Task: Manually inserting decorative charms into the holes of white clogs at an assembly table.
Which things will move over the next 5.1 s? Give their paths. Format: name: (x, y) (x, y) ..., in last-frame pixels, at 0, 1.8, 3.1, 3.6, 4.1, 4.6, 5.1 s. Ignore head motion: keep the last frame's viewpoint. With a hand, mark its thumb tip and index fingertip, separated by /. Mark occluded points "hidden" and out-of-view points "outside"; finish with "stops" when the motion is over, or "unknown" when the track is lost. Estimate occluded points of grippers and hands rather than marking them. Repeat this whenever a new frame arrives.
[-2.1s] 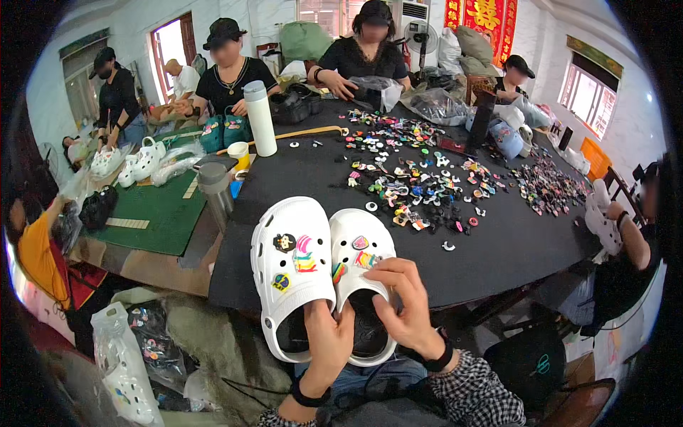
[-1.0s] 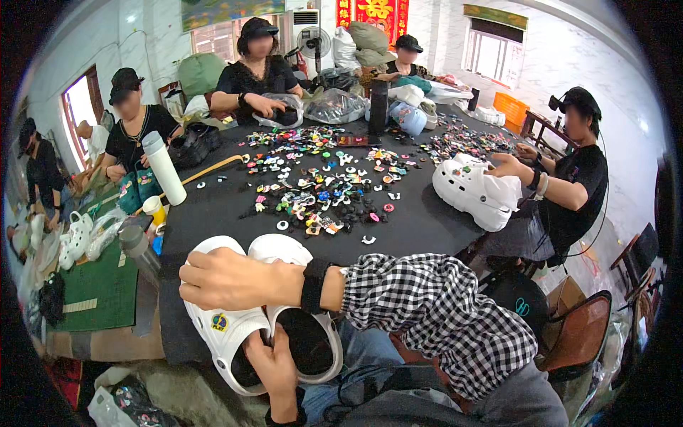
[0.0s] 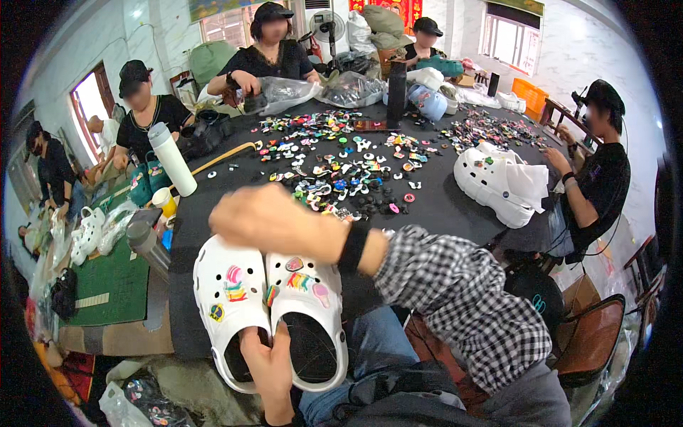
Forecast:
white clog with blue and yellow badge: (233, 307) (226, 297) (217, 297) (217, 298) (210, 296) stops
white clog with rainbow heart charm: (305, 310) (292, 296) (286, 293) (286, 295) (282, 295) stops
pink shield charm: (295, 264) (283, 267) (271, 265) (271, 267) (265, 275) stops
pink striped round charm: (234, 274) (233, 280) (217, 281) (218, 282) (209, 287) (205, 293) (206, 292)
left hand: (281, 325)/(264, 310) (272, 327)/(257, 312) (267, 321)/(247, 306) (269, 326)/(249, 312) (258, 322)/(248, 318) (256, 330)/(237, 322) (254, 328)/(239, 321)
right hand: (223, 238)/(230, 226) (343, 180)/(336, 174) (352, 176)/(348, 173) (355, 189)/(348, 179) (355, 185)/(354, 176) (360, 181)/(357, 170) (342, 190)/(334, 186)

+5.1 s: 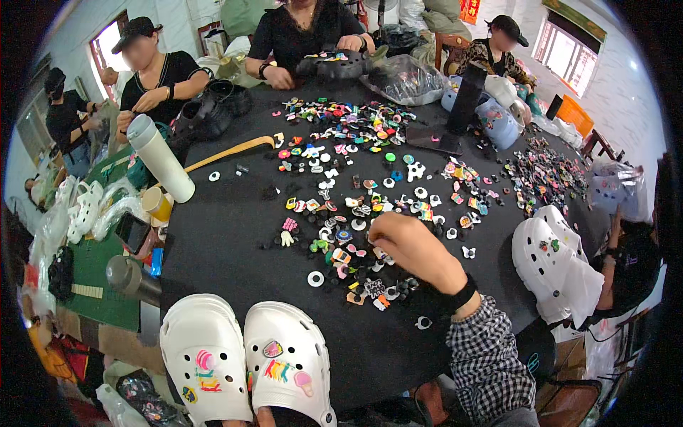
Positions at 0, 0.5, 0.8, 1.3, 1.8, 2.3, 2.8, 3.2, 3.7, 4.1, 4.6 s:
light blue and white charm: hidden (393, 222) (404, 203) hidden hidden hidden hidden hidden hidden hidden hidden
left hand: (258, 406)/(241, 393) (260, 408)/(243, 395) (258, 407)/(240, 393) (256, 406)/(240, 393) (255, 404)/(240, 393) (254, 405)/(242, 395) (257, 407)/(243, 395) (261, 404)/(250, 401) (264, 409)/(257, 407) (268, 404)/(261, 409) (265, 408)/(252, 396)
right hand: (384, 243)/(374, 236) (401, 221)/(393, 209) (416, 203)/(407, 196) (422, 221)/(418, 216) (412, 229)/(406, 217) (407, 234)/(402, 231) (422, 218)/(430, 221) (397, 242)/(401, 228) (379, 242)/(380, 236) (338, 283)/(327, 265) (362, 236)/(362, 225)

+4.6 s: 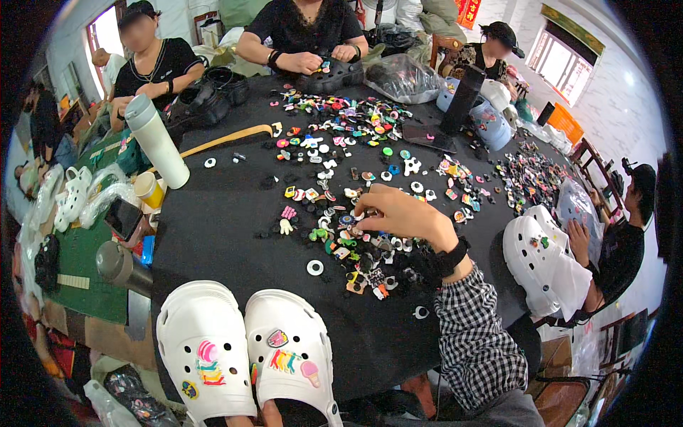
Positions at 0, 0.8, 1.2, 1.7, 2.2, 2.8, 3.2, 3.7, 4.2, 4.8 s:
dark green dinosaur charm: hidden hidden hidden hidden hidden (343, 280) (334, 298) stops
lime green cartoon charm: hidden hidden hidden hidden hidden hidden hidden (343, 281) (363, 260) (344, 281)
right hand: (362, 225)/(362, 215) (366, 247)/(362, 239) (373, 232)/(371, 224) (362, 227)/(350, 226) (349, 234)/(346, 225) (337, 275)/(343, 270) (346, 290)/(331, 280) (351, 288)/(338, 276) (367, 271)/(356, 256) (364, 271)/(346, 257)

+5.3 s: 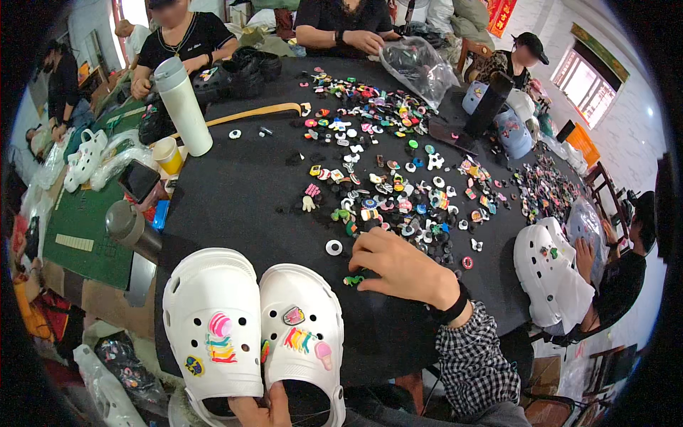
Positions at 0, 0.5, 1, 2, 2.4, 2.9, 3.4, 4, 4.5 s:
white clog with rainbow heart charm: (302, 345) (301, 344) (304, 343) (299, 356) (303, 354) (301, 346) (296, 359) (297, 352) (304, 347)
pink striped round charm: (219, 323) (216, 323) (223, 321) (209, 283) stops
lime green cartoon charm: (361, 265) (360, 265) (360, 265) (361, 261) (344, 297) hidden hidden hidden (329, 272)
left hand: (277, 383)/(257, 366) (276, 380)/(256, 367) (278, 382)/(256, 365) outside/(237, 386) (287, 372)/(302, 339) (303, 357)/(302, 327) (320, 368)/(327, 360) (324, 372)/(329, 360) (319, 372)/(329, 358)
right hand: (363, 285)/(354, 267) (355, 269)/(344, 262) (368, 269)/(367, 256) (367, 272)/(364, 258) (350, 304)/(341, 292) (330, 302)/(321, 299) (293, 324)/(283, 321) (284, 313)/(302, 308) (333, 286)/(312, 280)

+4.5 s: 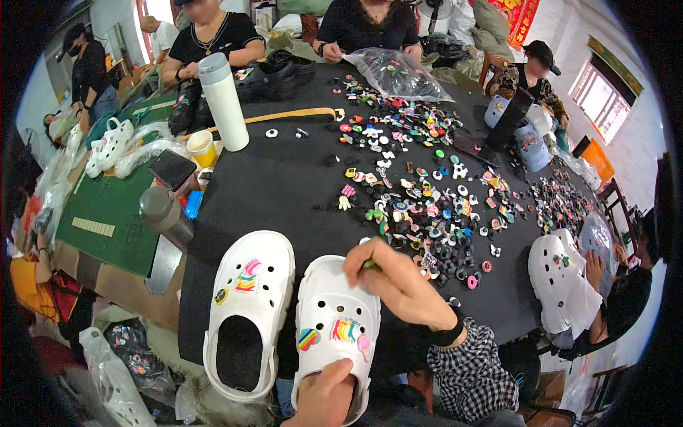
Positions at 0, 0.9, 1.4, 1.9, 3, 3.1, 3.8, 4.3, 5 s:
white clog with rainbow heart charm: (336, 336) (341, 335) (337, 336) (340, 335) (347, 335) (348, 336) (351, 339) (349, 347) (340, 338)
lime green cartoon charm: (368, 264) (340, 313) (341, 302) (346, 305) (360, 317) (361, 317) (357, 329) (364, 333) (352, 307)
left hand: (347, 362)/(357, 350) (361, 373)/(365, 357) (366, 374)/(372, 351) (372, 371)/(382, 352) (388, 365)/(393, 362) (391, 365)/(395, 363) (391, 373)/(391, 366) (387, 380)/(385, 356) (351, 356)/(365, 378)
right hand: (371, 277)/(352, 271) (351, 322)/(346, 305) (352, 311)/(351, 295) (360, 307)/(350, 296) (369, 317)/(371, 305) (372, 317)/(373, 306) (378, 329)/(364, 321) (366, 330)/(321, 272) (373, 368)/(376, 339)

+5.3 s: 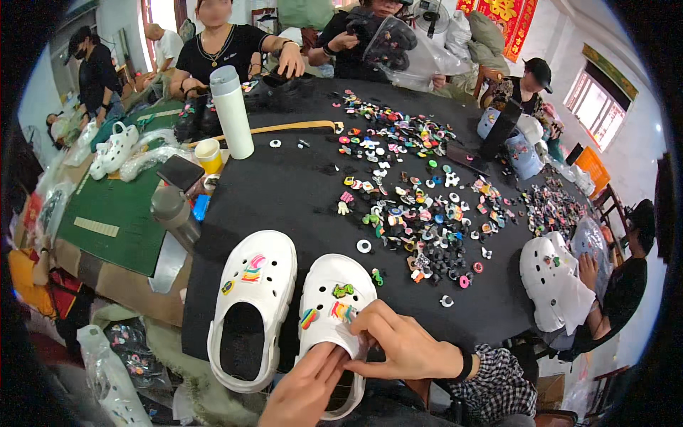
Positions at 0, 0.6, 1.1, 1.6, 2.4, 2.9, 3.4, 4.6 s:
white clog with blue and yellow badge: (252, 304) (255, 301) (250, 308) (268, 339) (260, 337) (260, 340) (257, 338) (290, 348)
white clog with rainbow heart charm: (335, 329) (341, 325) (332, 303) (334, 298) (334, 298) (334, 298) (334, 298) (374, 308)
pink striped round charm: (257, 260) (260, 260) (250, 273) hidden hidden hidden hidden hidden
lime green cartoon charm: (343, 290) (346, 276) (339, 251) (337, 251) (337, 251) (337, 251) (337, 251) (381, 262)
left hand: (320, 379)/(334, 338) (225, 338)/(245, 316) (230, 336)/(248, 313) (268, 364)/(280, 340) (265, 358)/(271, 336) (284, 362)/(278, 337) (253, 364)/(264, 345) (288, 379)/(300, 360)
right hand: (351, 368)/(352, 328) (353, 326)/(348, 311) (344, 298)/(343, 280) (289, 337)/(259, 316) (292, 345)/(269, 330) (290, 341)/(263, 327) (389, 259)/(385, 247) (374, 361)/(380, 345)

